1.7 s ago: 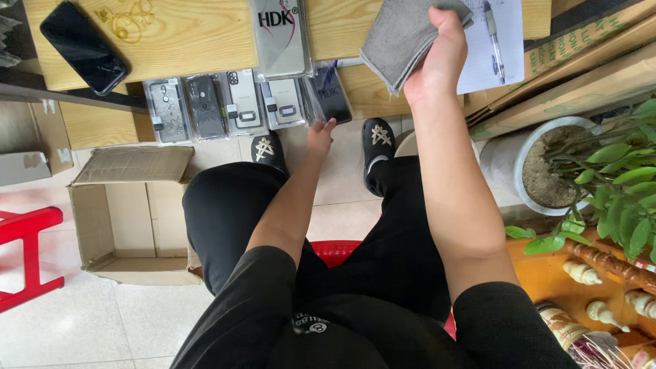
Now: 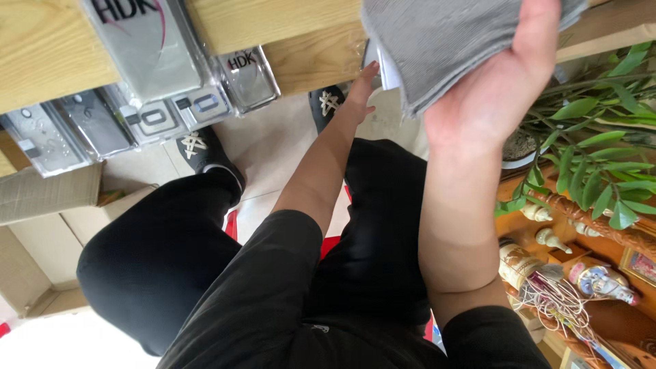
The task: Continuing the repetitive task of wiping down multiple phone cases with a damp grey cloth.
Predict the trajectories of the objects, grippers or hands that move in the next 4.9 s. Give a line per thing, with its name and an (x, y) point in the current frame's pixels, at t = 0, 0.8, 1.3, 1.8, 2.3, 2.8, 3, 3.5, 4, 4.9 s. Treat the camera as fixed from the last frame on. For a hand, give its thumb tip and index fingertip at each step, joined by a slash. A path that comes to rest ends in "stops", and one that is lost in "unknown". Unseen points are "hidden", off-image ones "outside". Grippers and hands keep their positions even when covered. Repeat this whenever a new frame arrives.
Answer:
grey cloth: (446, 41) (430, 29) (422, 30) (427, 1) (287, 67) (296, 75) (246, 76) (207, 133) (254, 165) (204, 162)
black phone case in clear sleeve: (370, 56) (369, 76) (365, 71) (372, 110) (236, 82) (202, 113) (216, 119) (197, 77) (41, 111) (182, 81)
left hand: (379, 65)/(377, 65) (356, 89)/(356, 94) (361, 85)/(350, 83) (348, 106)/(357, 99) (242, 71)/(214, 52) (217, 146)/(204, 88) (225, 151)/(202, 74) (133, 116)/(198, 86) outside (134, 124)/(160, 82)
right hand: outside outside outside outside (318, 72)/(312, 47) (324, 90)/(326, 48) (249, 176)/(223, 77) (192, 215)/(152, 166) (282, 165)/(280, 170) (202, 247)/(155, 195)

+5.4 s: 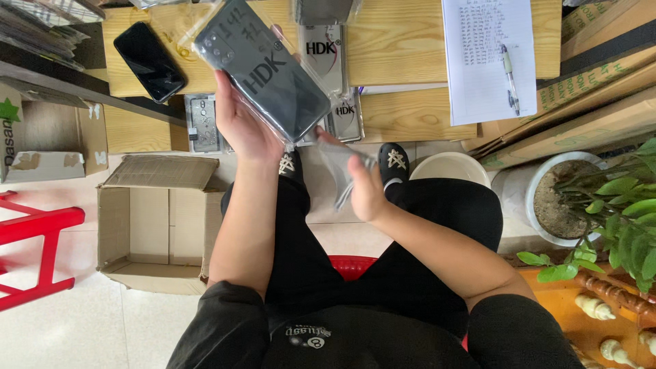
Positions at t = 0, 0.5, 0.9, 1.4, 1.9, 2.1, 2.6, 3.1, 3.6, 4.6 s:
grey cloth: (338, 169) (386, 132) (428, 88) (370, 139) (419, 87) (437, 86) (365, 120) (405, 99) (362, 111) (335, 143)
black phone case in clear sleeve: (262, 72) (337, 79) (362, 98) (337, 86) (359, 90) (332, 90) (333, 105) (352, 111) (338, 100) (325, 87)
left hand: (225, 72)/(246, 36) (345, 102)/(347, 86) (370, 124)/(373, 114) (352, 109)/(355, 97) (365, 123)/(346, 133) (334, 121)/(330, 102) (335, 116)/(339, 90) (348, 119)/(352, 99) (324, 99)/(343, 81) (277, 90)/(343, 83)
right hand: (342, 155)/(334, 142) (402, 116)/(395, 107) (444, 77)/(429, 83) (381, 104)/(377, 110) (452, 75)/(442, 76) (456, 103)/(446, 74) (364, 159)/(366, 105) (425, 108)/(415, 75) (358, 150)/(357, 97) (310, 198)/(296, 157)

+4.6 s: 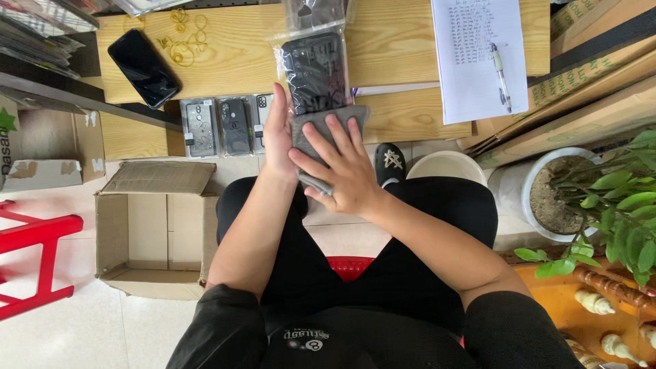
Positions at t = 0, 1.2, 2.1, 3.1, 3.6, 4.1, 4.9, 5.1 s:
grey cloth: (328, 141) (348, 132) (412, 83) (380, 122) (311, 175) (361, 127) (376, 114) (309, 160)
black phone case in clear sleeve: (317, 86) (331, 83) (358, 117) (369, 125) (288, 106) (356, 168) (320, 122) (297, 100)
left hand: (269, 90)/(335, 82) (310, 104)/(334, 94) (347, 137)/(351, 75) (366, 128)/(357, 86) (274, 83)/(278, 62) (350, 122)/(349, 86) (303, 107)/(316, 61) (274, 99)/(282, 49)
right hand: (305, 197)/(289, 156) (337, 185)/(324, 136) (441, 92)/(435, 82) (396, 131)/(375, 84) (321, 213)/(308, 170) (370, 159)/(358, 106) (384, 151)/(369, 119) (307, 218)/(293, 172)

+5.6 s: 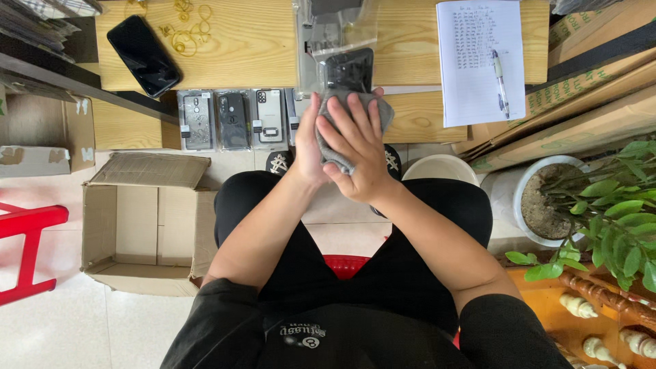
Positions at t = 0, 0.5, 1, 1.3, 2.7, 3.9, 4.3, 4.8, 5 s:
grey cloth: (351, 125) (389, 101) (365, 94) (356, 106) (371, 100) (386, 101) (361, 105) (376, 100) (392, 99)
black phone case in clear sleeve: (347, 84) (355, 139) (343, 148) hidden (343, 135) (361, 127) stops
left hand: (315, 99)/(357, 91) (359, 133)/(366, 94) (352, 125)/(364, 111) (354, 130)/(368, 105) (348, 132)/(354, 89) (356, 145)/(386, 106) (365, 142)/(378, 117) (353, 148)/(385, 111) (354, 143)/(379, 96)
right hand: (327, 172)/(319, 124) (414, 113)/(395, 75) (360, 140)/(343, 100) (338, 161)/(323, 117) (384, 119)/(367, 91) (413, 93)/(393, 102) (347, 156)/(329, 113) (395, 104)/(377, 82) (412, 94)/(392, 98)

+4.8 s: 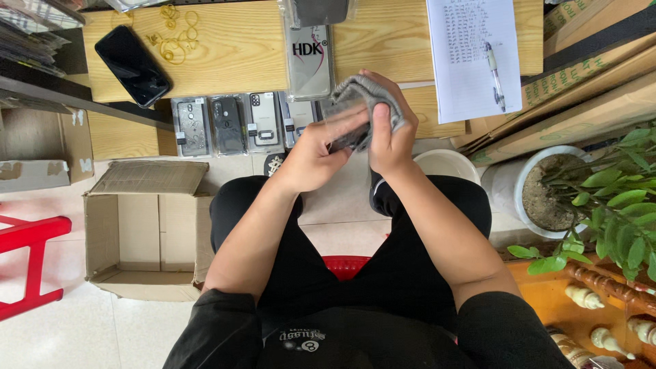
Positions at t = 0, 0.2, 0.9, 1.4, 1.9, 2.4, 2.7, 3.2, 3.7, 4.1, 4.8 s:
grey cloth: (364, 103) (382, 99) (356, 92) (383, 96) (348, 99) (354, 106) (373, 97) (341, 124) (371, 108) (394, 97) (384, 102)
black phone case in clear sleeve: (348, 133) (347, 132) (342, 157) (339, 148) (338, 166) (336, 179) (340, 157) (336, 170) (349, 161) (342, 158) (328, 139)
left hand: (343, 152)/(373, 113) (345, 146)/(367, 98) (354, 147)/(350, 83) (342, 133)/(340, 77) (346, 144)/(348, 94) (352, 146)/(357, 117) (341, 145)/(342, 79) (352, 131)/(336, 69) (347, 152)/(360, 89) (345, 139)/(349, 81) (316, 100)/(321, 72)
right hand: (382, 106)/(364, 83) (402, 93)/(383, 98) (353, 130)/(346, 92) (398, 95)/(384, 81) (353, 140)/(334, 102) (339, 146)/(323, 109) (375, 112)/(371, 79) (358, 151)/(333, 105) (371, 107)/(370, 69) (401, 97)/(392, 78) (411, 90)/(409, 93)

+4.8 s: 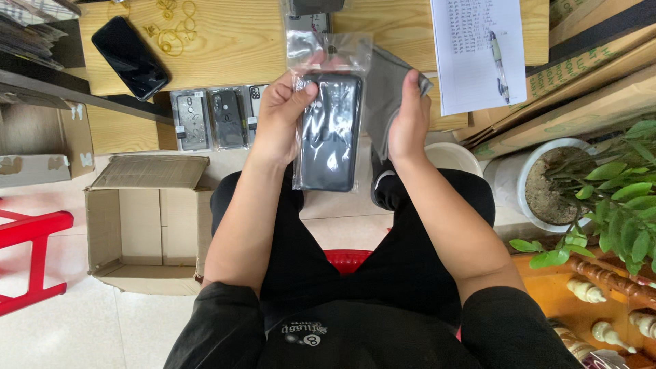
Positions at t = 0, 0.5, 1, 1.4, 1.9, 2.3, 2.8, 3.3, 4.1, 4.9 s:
grey cloth: (387, 94) (337, 129) (359, 125) (346, 89) (312, 139) (344, 135) (355, 127) (384, 103) (411, 95) (374, 100)
black phone case in clear sleeve: (330, 131) (296, 100) (286, 90) (334, 156) (260, 71) (266, 71) (293, 60) (321, 78) (333, 77) (351, 179)
left hand: (318, 91)/(323, 62) (262, 60)/(274, 44) (237, 57)/(268, 31) (315, 87)/(353, 80) (199, 58)/(231, 20) (189, 74)/(235, 29) (303, 86)/(303, 74) (326, 98)/(325, 85) (328, 99)/(320, 84) (343, 131)/(377, 116)
right hand: (415, 81)/(413, 85) (343, 154)/(329, 119) (391, 115)/(380, 122) (325, 152)/(315, 98) (302, 198)/(284, 166) (386, 114)/(358, 110) (362, 120)/(349, 108) (387, 98)/(382, 77) (388, 103)/(393, 90) (351, 159)/(343, 106)

